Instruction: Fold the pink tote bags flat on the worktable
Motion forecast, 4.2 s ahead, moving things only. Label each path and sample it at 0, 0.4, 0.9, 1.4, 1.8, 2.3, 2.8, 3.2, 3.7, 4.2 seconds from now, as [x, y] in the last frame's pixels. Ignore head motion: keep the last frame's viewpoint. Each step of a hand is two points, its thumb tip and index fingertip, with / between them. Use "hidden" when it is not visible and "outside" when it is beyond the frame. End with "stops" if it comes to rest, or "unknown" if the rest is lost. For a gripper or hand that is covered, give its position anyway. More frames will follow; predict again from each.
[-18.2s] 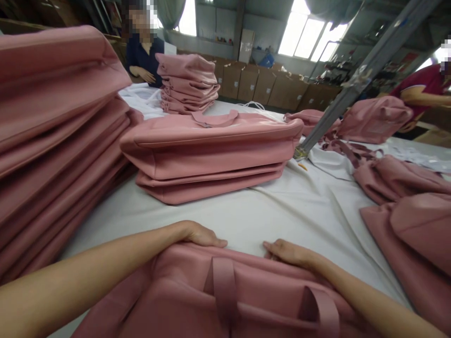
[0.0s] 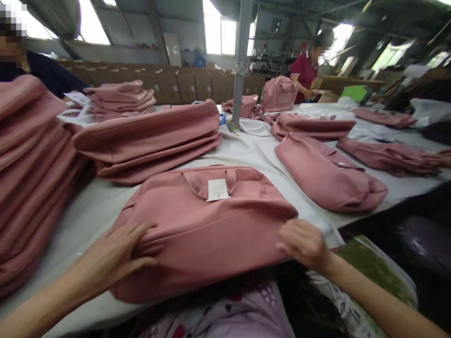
pink tote bag with hang tags: [204, 230] [190, 213] [189, 213] [185, 221] [197, 233] [209, 215] [210, 210] [221, 201] [222, 202] [199, 204]
right hand: [279, 241]/[278, 233] [239, 239]/[233, 219] [237, 247]/[232, 226] [266, 194]/[261, 189] [263, 207]/[263, 213] [258, 206]/[265, 204] [251, 220]/[242, 199] [216, 247]/[203, 238] [156, 259]/[140, 253] unknown

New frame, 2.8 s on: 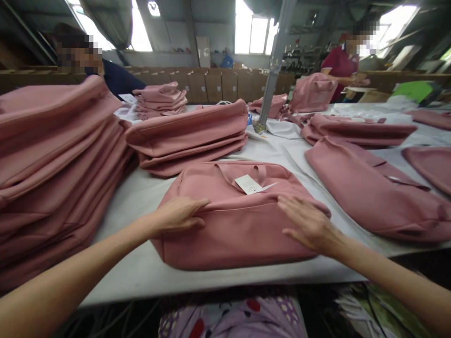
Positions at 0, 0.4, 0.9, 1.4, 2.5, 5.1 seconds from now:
pink tote bag with hang tags: [240, 214] [249, 205] [250, 206] [227, 206] [227, 208] [211, 222]
left hand: [201, 219]/[209, 205] [195, 225]/[208, 212] [180, 234]/[180, 236] [254, 208]/[263, 188] [246, 218]/[262, 192] [272, 252]/[286, 244]
right hand: [284, 231]/[275, 207] [240, 251]/[227, 239] [184, 252]/[171, 243] unknown

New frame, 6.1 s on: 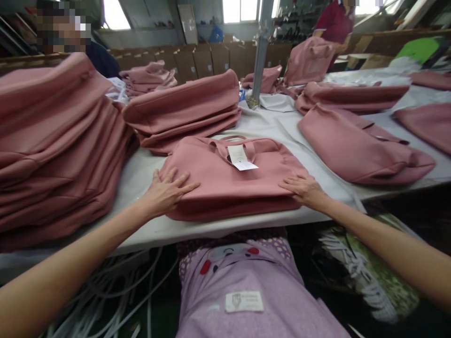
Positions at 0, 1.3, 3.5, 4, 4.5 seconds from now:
pink tote bag with hang tags: [233, 178] [221, 182] [228, 182] [221, 182] [246, 189]
left hand: [177, 196]/[200, 184] [243, 216]/[249, 202] [168, 198]/[164, 190] [155, 211]/[153, 197] [136, 206]/[145, 193]
right hand: [291, 192]/[280, 185] [290, 211]/[281, 201] unknown

